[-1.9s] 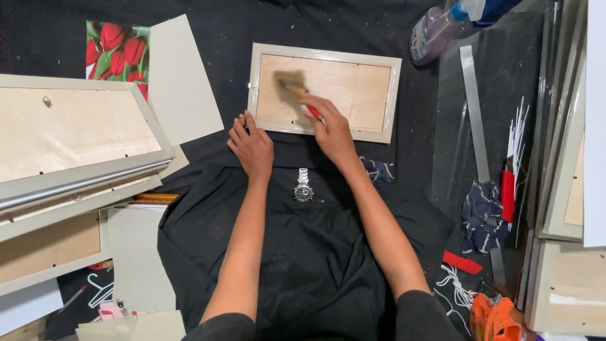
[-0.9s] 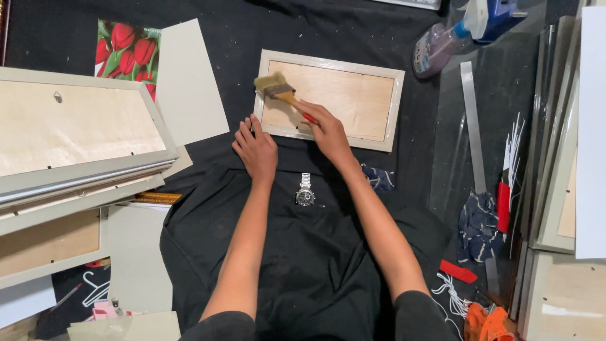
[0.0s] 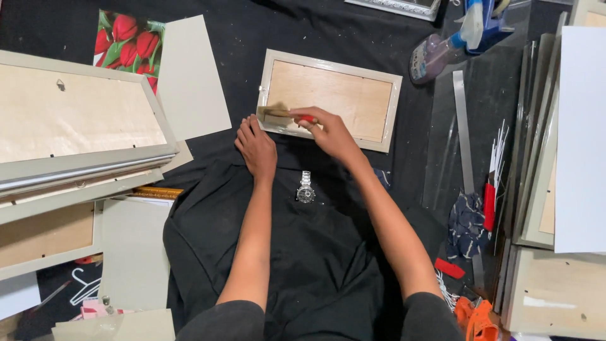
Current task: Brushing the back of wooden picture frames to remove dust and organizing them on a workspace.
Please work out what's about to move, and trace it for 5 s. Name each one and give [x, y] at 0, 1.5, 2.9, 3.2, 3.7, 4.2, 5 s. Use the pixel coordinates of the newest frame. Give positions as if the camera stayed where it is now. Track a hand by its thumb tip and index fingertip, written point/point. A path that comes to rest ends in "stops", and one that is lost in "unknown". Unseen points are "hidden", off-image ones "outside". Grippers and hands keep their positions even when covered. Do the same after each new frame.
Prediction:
paintbrush with red-tipped wooden handle: [285, 114] [423, 123] [431, 121] stops
black-fronted picture frame with wooden back: [329, 100] [329, 100] [324, 107] [337, 93] [383, 122] [496, 268] outside
left hand: [256, 128]/[253, 116] [255, 127]/[254, 126] [267, 95]/[254, 103] [269, 82]/[260, 93] [295, 88]/[286, 93] [446, 170]/[432, 161] outside
right hand: [298, 122]/[289, 113] [402, 153]/[403, 146] [383, 121]/[387, 121] [403, 112]/[407, 107] [497, 144]/[461, 130] [556, 334]/[503, 283] outside

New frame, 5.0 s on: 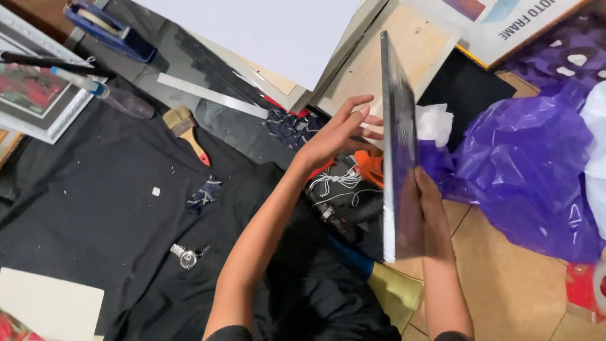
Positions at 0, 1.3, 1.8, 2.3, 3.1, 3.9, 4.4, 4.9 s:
black-fronted picture frame with wooden back: [401, 152] [386, 86] [330, 98] stops
beige picture frame with gold trim: outside outside outside outside outside [24, 266] [33, 265] [83, 224]
left hand: [368, 106]/[375, 99] [329, 122]/[321, 129] [309, 140]/[311, 153] [231, 223]/[241, 212] [58, 340]/outside outside outside [11, 301]/[23, 304]
right hand: [413, 172]/[395, 165] [401, 110]/[414, 125] [417, 118]/[417, 131] [296, 195]/[290, 194] [79, 327]/[78, 288] [54, 295]/[32, 281] [69, 258]/[65, 243] [106, 178]/[122, 159]

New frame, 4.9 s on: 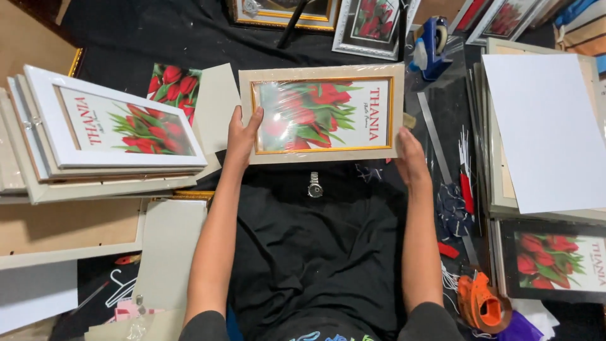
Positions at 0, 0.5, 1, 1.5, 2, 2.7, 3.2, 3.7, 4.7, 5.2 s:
paintbrush with red-tipped wooden handle: [408, 123] [408, 123] [403, 124] [399, 121] [383, 105] [364, 113] [322, 110] [339, 130] [292, 112] [279, 125]
left hand: [262, 106]/[238, 106] [301, 101]/[273, 100] [287, 123]/[270, 115] [286, 135]/[272, 124] [289, 144]/[277, 131] [332, 135]/[326, 113] [324, 115]/[332, 108] [348, 139]/[343, 139] [288, 125]/[291, 119] [277, 140]/[277, 137]
right hand: [398, 123]/[397, 119] [373, 126]/[378, 127] [376, 131]/[383, 130] [388, 135]/[403, 126] [371, 123]/[373, 104] [360, 114]/[362, 116] [380, 156]/[390, 149] [377, 160]/[385, 151] stops

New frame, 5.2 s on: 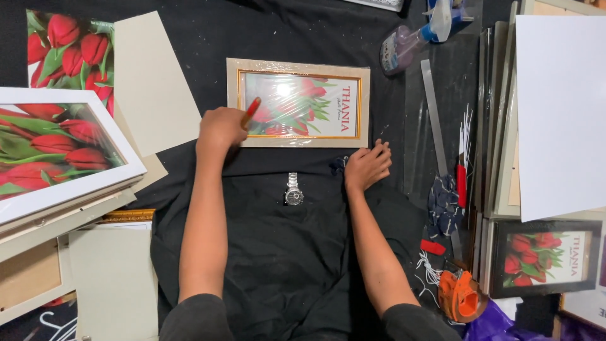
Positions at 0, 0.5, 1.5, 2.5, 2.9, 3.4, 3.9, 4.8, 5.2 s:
paintbrush with red-tipped wooden handle: [245, 118] [242, 96] [242, 64] [265, 72] [296, 75] [312, 113] [303, 133] [306, 87] [297, 72]
left hand: [244, 134]/[243, 128] [247, 108]/[249, 100] [246, 69]/[250, 63] [267, 85]/[275, 68] [290, 88]/[304, 78] [320, 126]/[319, 123] [311, 144]/[309, 140] [320, 97]/[315, 94] [301, 80]/[306, 71]

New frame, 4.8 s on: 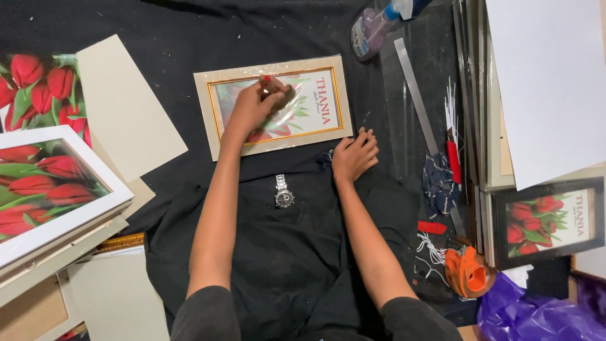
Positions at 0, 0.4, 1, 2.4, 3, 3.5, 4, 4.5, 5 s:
paintbrush with red-tipped wooden handle: [275, 88] [261, 75] [282, 88] [294, 89] [310, 106] [309, 85] [335, 100] [340, 88] [312, 60]
left hand: [290, 96]/[285, 94] [266, 82]/[270, 73] [293, 91]/[297, 85] [293, 106]/[304, 90] [306, 119]/[321, 108] [315, 90]/[321, 84] [329, 110]/[345, 104] [335, 99]/[349, 92] [314, 71]/[319, 61]

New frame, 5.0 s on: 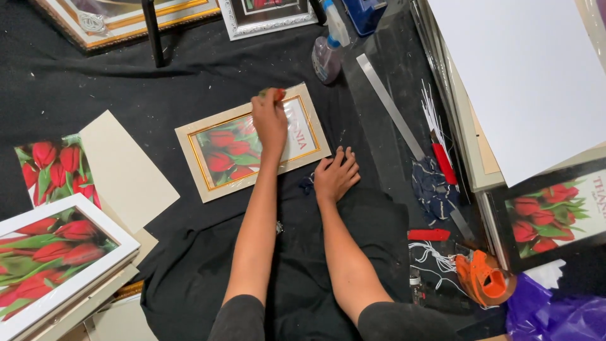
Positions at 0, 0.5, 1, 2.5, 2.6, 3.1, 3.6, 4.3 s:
paintbrush with red-tipped wooden handle: [273, 96] [306, 88] [302, 83] [320, 142] [317, 148] [306, 159] [303, 157] [270, 173]
left hand: [277, 105]/[279, 95] [315, 87]/[316, 80] [308, 88]/[311, 85] [323, 148]/[320, 146] [326, 151]/[321, 153] [311, 163]/[307, 155] [310, 162]/[302, 153] [273, 180]/[269, 172]

